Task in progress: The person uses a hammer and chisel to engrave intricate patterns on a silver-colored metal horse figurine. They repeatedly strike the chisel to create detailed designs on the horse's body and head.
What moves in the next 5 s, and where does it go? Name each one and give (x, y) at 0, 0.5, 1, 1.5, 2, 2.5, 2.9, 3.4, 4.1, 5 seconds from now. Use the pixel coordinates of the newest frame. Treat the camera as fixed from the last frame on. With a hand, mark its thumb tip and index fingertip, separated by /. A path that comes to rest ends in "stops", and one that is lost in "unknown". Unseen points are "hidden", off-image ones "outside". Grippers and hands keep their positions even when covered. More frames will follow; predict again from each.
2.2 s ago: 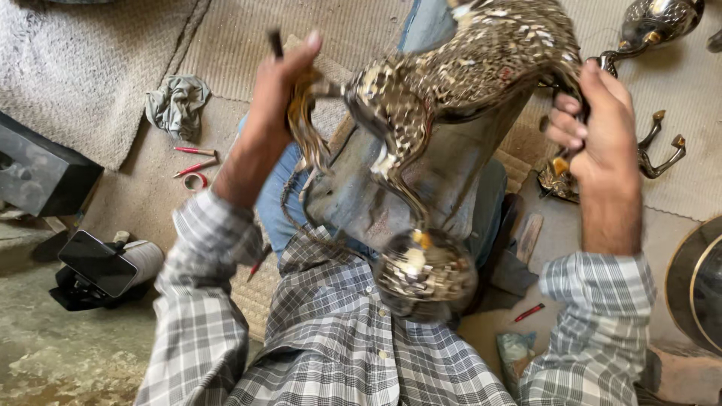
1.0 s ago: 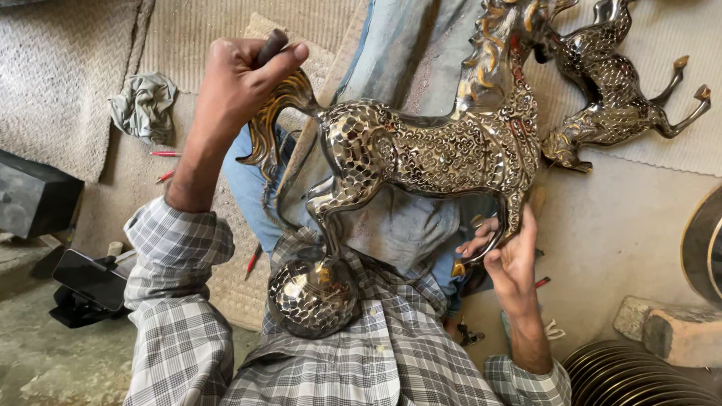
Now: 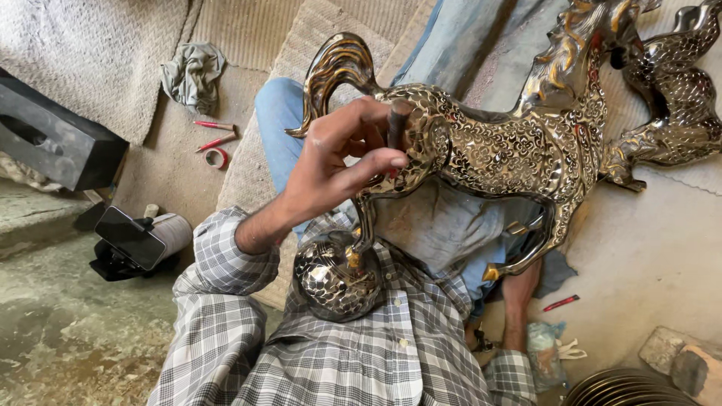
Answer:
small chisel with red shaft: (396, 133) (438, 162) (463, 175) (467, 172) (467, 174) (473, 176) (473, 177) (468, 171) (441, 167) (456, 182)
dark wooden block mallet: hidden (641, 308) (553, 216) (641, 176) (568, 194) (564, 202) (586, 191) (557, 195) (591, 189) (578, 197)
left hand: (402, 162)/(406, 116) (439, 187)/(452, 141) (440, 195)/(471, 157) (440, 193)/(472, 151) (442, 194)/(474, 149) (443, 196)/(478, 151) (444, 195)/(478, 159) (445, 187)/(483, 146) (431, 191)/(452, 148) (432, 198)/(460, 167)
right hand: (517, 255)/(534, 238) (608, 299)/(663, 268) (567, 266)/(623, 226) (585, 253)/(595, 198) (581, 248)/(616, 188) (584, 247)/(615, 193) (589, 248)/(633, 188) (590, 242)/(630, 192) (579, 235)/(649, 193) (573, 247)/(614, 191)

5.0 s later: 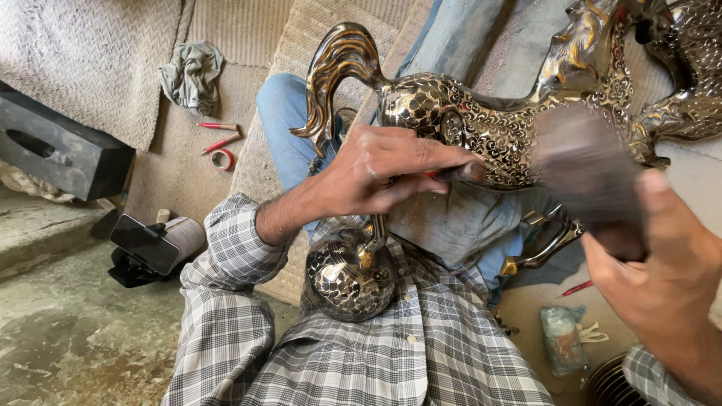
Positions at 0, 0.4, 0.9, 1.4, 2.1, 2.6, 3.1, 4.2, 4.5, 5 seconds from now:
small chisel with red shaft: (460, 173) (462, 175) (461, 178) (466, 182) (469, 157) (466, 157) (437, 164) (441, 179) stops
dark wooden block mallet: (592, 180) (570, 191) (608, 181) (578, 194) (578, 168) (601, 153) (584, 169) (561, 187) (548, 191) (629, 174)
left hand: (435, 190)/(463, 157) (434, 187)/(466, 160) (434, 189)/(468, 161) (435, 193)/(471, 163) (444, 181)/(477, 135) (440, 183)/(470, 135) (428, 181)/(443, 142) (424, 197)/(449, 164) stops
right hand: (588, 233)/(632, 173) (592, 226)/(653, 170) (596, 229)/(626, 169) (607, 226)/(631, 161) (605, 220)/(621, 178) (602, 215)/(624, 180) (615, 204)/(642, 165) (589, 219)/(613, 172) (585, 218)/(637, 164) (588, 220)/(612, 188)

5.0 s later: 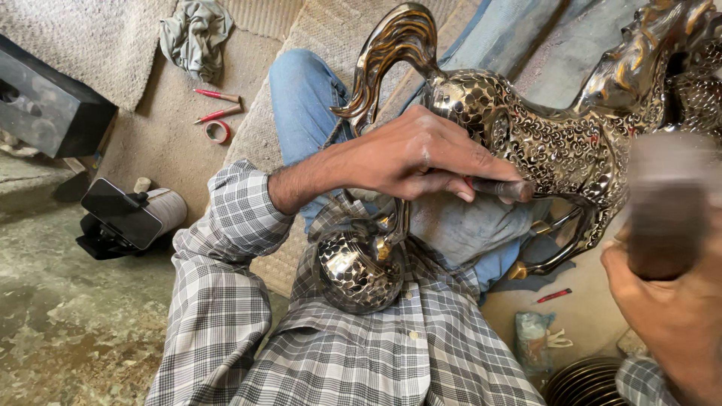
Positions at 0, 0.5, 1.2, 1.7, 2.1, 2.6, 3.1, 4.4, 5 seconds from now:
small chisel with red shaft: (500, 188) (502, 171) (511, 170) (461, 163) (449, 162) (473, 154) (478, 182) (472, 197) (474, 199)
dark wooden block mallet: (666, 206) (607, 204) (635, 181) (649, 285) (652, 270) (658, 222) (662, 267) (639, 221) (655, 220)
left hand: (471, 201)/(519, 174) (480, 190)/(527, 157) (478, 190)/(522, 146) (447, 188)/(475, 147) (438, 178)/(459, 144) (453, 175)/(480, 142) (452, 199)/(487, 169) (446, 207)/(489, 182) (447, 212)/(497, 187)
right hand: (614, 245)/(647, 218) (630, 242)/(670, 197) (622, 233)/(656, 206) (574, 302)/(594, 274) (586, 272)/(600, 285) (614, 250)/(617, 252) (611, 270)/(674, 257) (595, 256)/(653, 226) (597, 251)/(646, 214)

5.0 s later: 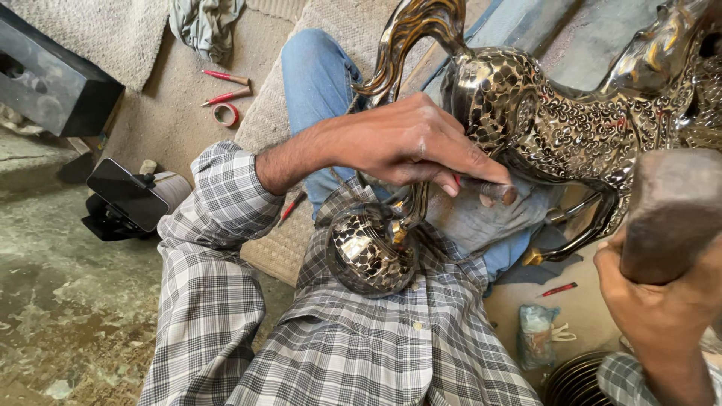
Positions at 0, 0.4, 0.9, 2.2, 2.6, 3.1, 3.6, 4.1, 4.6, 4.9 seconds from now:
small chisel with red shaft: (486, 188) (490, 189) (498, 181) (500, 203) (500, 205) (498, 207) (499, 207) (517, 175) (516, 182) (514, 185)
dark wooden block mallet: (672, 214) (576, 219) (675, 219) (550, 254) (564, 258) (548, 254) (611, 277) (619, 271) (646, 277) (671, 319)
left hand: (457, 201)/(510, 175) (461, 196)/(513, 171) (467, 189)/(518, 165) (462, 214)/(522, 196) (464, 213)/(523, 199) (463, 215)/(522, 200) (464, 215)/(522, 203) (488, 199)/(539, 174) (478, 196)/(535, 168) (477, 197)/(537, 170)
right hand: (609, 246)/(664, 208) (610, 252)/(670, 214) (606, 247)/(655, 213) (506, 289)/(577, 280) (516, 289)/(583, 278) (542, 292)/(609, 286) (545, 292)/(593, 286) (541, 290)/(625, 283) (585, 291)/(670, 315) (584, 293)/(710, 313)

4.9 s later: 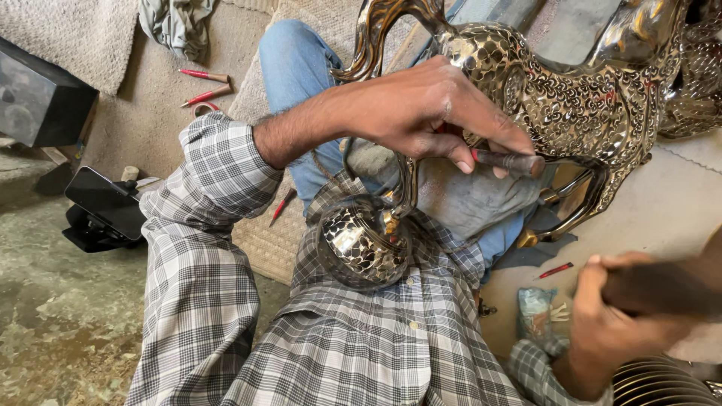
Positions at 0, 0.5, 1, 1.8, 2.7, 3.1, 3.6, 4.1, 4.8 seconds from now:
small chisel with red shaft: (508, 161) (507, 163) (504, 166) (502, 159) (508, 168) (501, 171) (502, 175) (503, 179) (523, 163)
dark wooden block mallet: (668, 288) (631, 212) (592, 210) (593, 202) (658, 248) (596, 212) (699, 234) (649, 231) (658, 224)
left hand: (471, 176)/(530, 144) (469, 183)/(530, 151) (467, 183)/(533, 154) (476, 176)/(532, 140) (470, 185)/(531, 158) (468, 188)/(527, 164) (467, 189)/(527, 166) (469, 189)/(531, 167) (503, 179)/(555, 149)
right hand: (581, 268)/(707, 278) (592, 246)/(661, 222) (610, 250)/(670, 216) (620, 245)/(695, 223) (610, 247)/(692, 227) (626, 242)/(660, 234) (647, 254)/(667, 226) (646, 251)/(680, 236) (630, 245)/(708, 234)

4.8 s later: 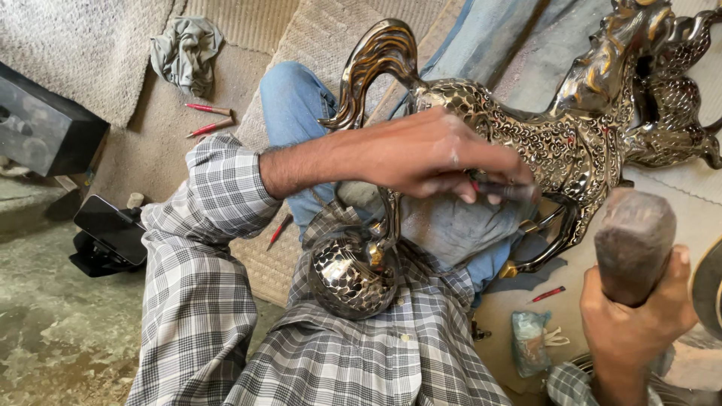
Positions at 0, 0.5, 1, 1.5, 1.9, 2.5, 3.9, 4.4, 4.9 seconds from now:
small chisel with red shaft: (503, 189) (503, 202) (502, 205) (502, 208) (503, 208) (516, 188) (502, 170) (501, 190) (497, 192)
dark wooden block mallet: (633, 246) (579, 244) (602, 250) (642, 259) (650, 260) (643, 292) (639, 324) (647, 331) (587, 237)
left hand: (486, 203)/(530, 177) (472, 213)/(528, 193) (468, 219)/(524, 195) (471, 220)/(523, 202) (472, 218)/(525, 201) (486, 196)/(533, 170) (472, 188)/(517, 156) (474, 201)/(527, 181) (468, 199)/(526, 180)
right hand: (611, 265)/(675, 254) (585, 280)/(621, 263) (576, 265)/(640, 248) (582, 275)/(635, 257) (585, 274)/(615, 262) (594, 273)/(640, 275) (586, 305)/(665, 268) (583, 296)/(636, 303) (577, 273)/(633, 239)

